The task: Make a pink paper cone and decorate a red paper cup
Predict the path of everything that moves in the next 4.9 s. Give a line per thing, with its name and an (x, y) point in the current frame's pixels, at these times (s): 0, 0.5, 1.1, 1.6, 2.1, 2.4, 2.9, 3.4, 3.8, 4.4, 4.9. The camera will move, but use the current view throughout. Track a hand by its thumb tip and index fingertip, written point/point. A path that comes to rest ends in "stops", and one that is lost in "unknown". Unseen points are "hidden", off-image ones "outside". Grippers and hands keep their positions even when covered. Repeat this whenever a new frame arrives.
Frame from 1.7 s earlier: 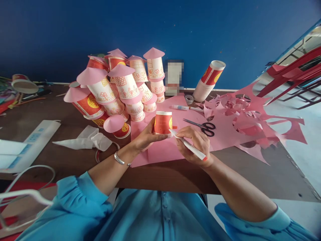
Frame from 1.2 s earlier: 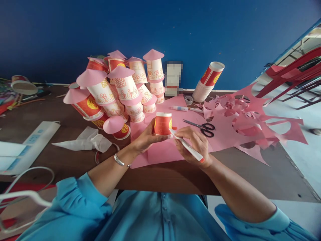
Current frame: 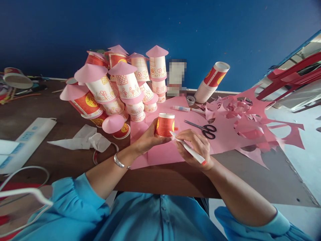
left hand: (174, 141)/(168, 123) (172, 139)/(168, 121) (173, 139)/(167, 122) (167, 135)/(167, 120) (172, 139)/(169, 122) stops

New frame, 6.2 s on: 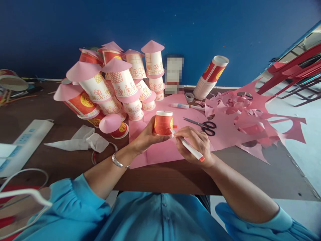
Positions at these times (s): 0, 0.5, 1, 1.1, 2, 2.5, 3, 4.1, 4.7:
white marker with red end: (189, 147) (191, 146) (187, 148) (186, 148) (186, 149) (188, 147) (192, 141) (189, 145) (186, 148)
right hand: (176, 135)/(175, 139) (179, 134)/(176, 139) (174, 138)/(172, 140) (174, 138)/(172, 140) (174, 138)/(172, 142) (177, 135)/(173, 140) (180, 133)/(177, 131) (180, 136)/(177, 132) (175, 139)/(174, 141)

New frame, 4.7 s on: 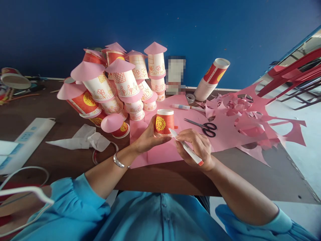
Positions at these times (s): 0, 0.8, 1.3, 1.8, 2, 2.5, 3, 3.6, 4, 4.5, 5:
white marker with red end: (187, 148) (187, 148) (186, 147) (187, 147) (188, 147) (187, 150) (186, 148) (186, 149) (187, 148) (189, 147) (196, 131)
right hand: (177, 139)/(175, 141) (177, 139)/(175, 142) (176, 139)/(175, 141) (178, 138)/(175, 139) (178, 138)/(176, 141) (178, 139)/(176, 143) (176, 138)/(175, 142) (175, 140)/(174, 143) (178, 139)/(176, 143) (179, 137)/(177, 141) (186, 128)/(184, 122)

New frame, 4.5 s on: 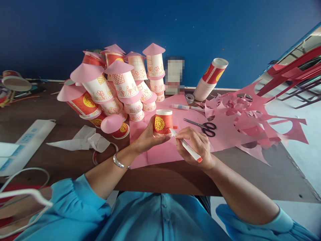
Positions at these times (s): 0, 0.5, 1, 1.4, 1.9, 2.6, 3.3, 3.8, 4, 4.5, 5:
red paper cup with yellow emblem: (163, 123) (163, 120) (163, 117) (166, 116) (164, 118) (162, 119) (159, 120) stops
white marker with red end: (188, 147) (195, 131) (189, 128) (190, 126) (187, 128) (186, 132) (195, 142) (190, 146) stops
left hand: (173, 137)/(166, 120) (170, 134)/(165, 117) (165, 131)/(164, 113) (165, 128)/(164, 110) (170, 135)/(166, 117) (169, 133)/(168, 117) (167, 130)/(164, 119) (164, 131)/(164, 123) (162, 131)/(164, 118) (161, 127)/(165, 114) (161, 126)/(163, 113)
right hand: (178, 137)/(176, 141) (185, 128)/(183, 122) (176, 127)/(179, 119) (175, 127)/(181, 118) (170, 131)/(178, 120) (171, 133)/(175, 125) (185, 145)/(180, 126) (179, 140)/(178, 136) (178, 141)/(177, 138) stops

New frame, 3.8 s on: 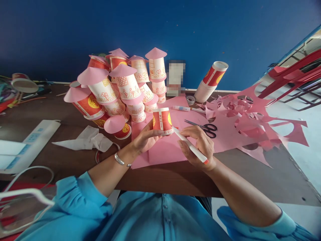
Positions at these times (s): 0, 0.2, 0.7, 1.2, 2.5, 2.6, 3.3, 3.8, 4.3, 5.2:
red paper cup with yellow emblem: (162, 121) (163, 121) (160, 120) (161, 121) (162, 125) (162, 126) (162, 124) (162, 124) (162, 118) (161, 133)
white marker with red end: (191, 146) (192, 147) (190, 147) (191, 148) (190, 143) (190, 142) (185, 120) (176, 125) (180, 124) (180, 124)
left hand: (165, 132)/(165, 124) (163, 132)/(166, 119) (163, 128)/(166, 115) (163, 126)/(165, 114) (158, 127)/(166, 120) (159, 129)/(166, 121) (170, 133)/(162, 117) (169, 133)/(163, 119) (170, 129)/(164, 113) (166, 144)/(159, 120)
right hand: (180, 140)/(179, 136) (179, 141)/(178, 138) (178, 141)/(176, 138) (178, 142)/(176, 139) (179, 143)/(177, 130) (180, 143)/(178, 131) (183, 124)/(178, 111) (178, 127)/(171, 119) (183, 132)/(175, 121) (182, 127)/(174, 123)

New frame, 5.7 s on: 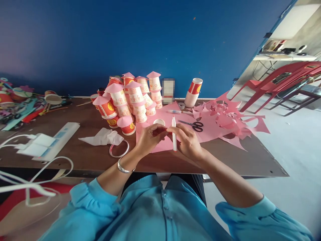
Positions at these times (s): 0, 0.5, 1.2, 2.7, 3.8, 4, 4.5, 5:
white marker with red end: (174, 134) (183, 150) (177, 142) (178, 128) hidden hidden hidden hidden
red marker cap: (165, 127) (159, 132) (158, 135) (169, 124) hidden hidden hidden hidden
white and blue glue tube: (174, 112) (174, 112) (174, 112) (175, 111) (160, 124) (159, 125) (158, 126) (157, 127)
left hand: (171, 131)/(167, 131) (157, 129)/(157, 133) (157, 133)/(156, 135) (149, 131)/(155, 121) (144, 119)/(147, 123) (149, 122)/(149, 123) (153, 134)/(153, 132) (156, 130)/(155, 124)
right hand: (171, 135)/(163, 130) (173, 144)/(173, 141) (169, 142)/(170, 138) (177, 112)/(174, 112) (158, 125)/(157, 125) (160, 125)/(159, 126) (159, 127)/(157, 128) (158, 129)/(158, 126)

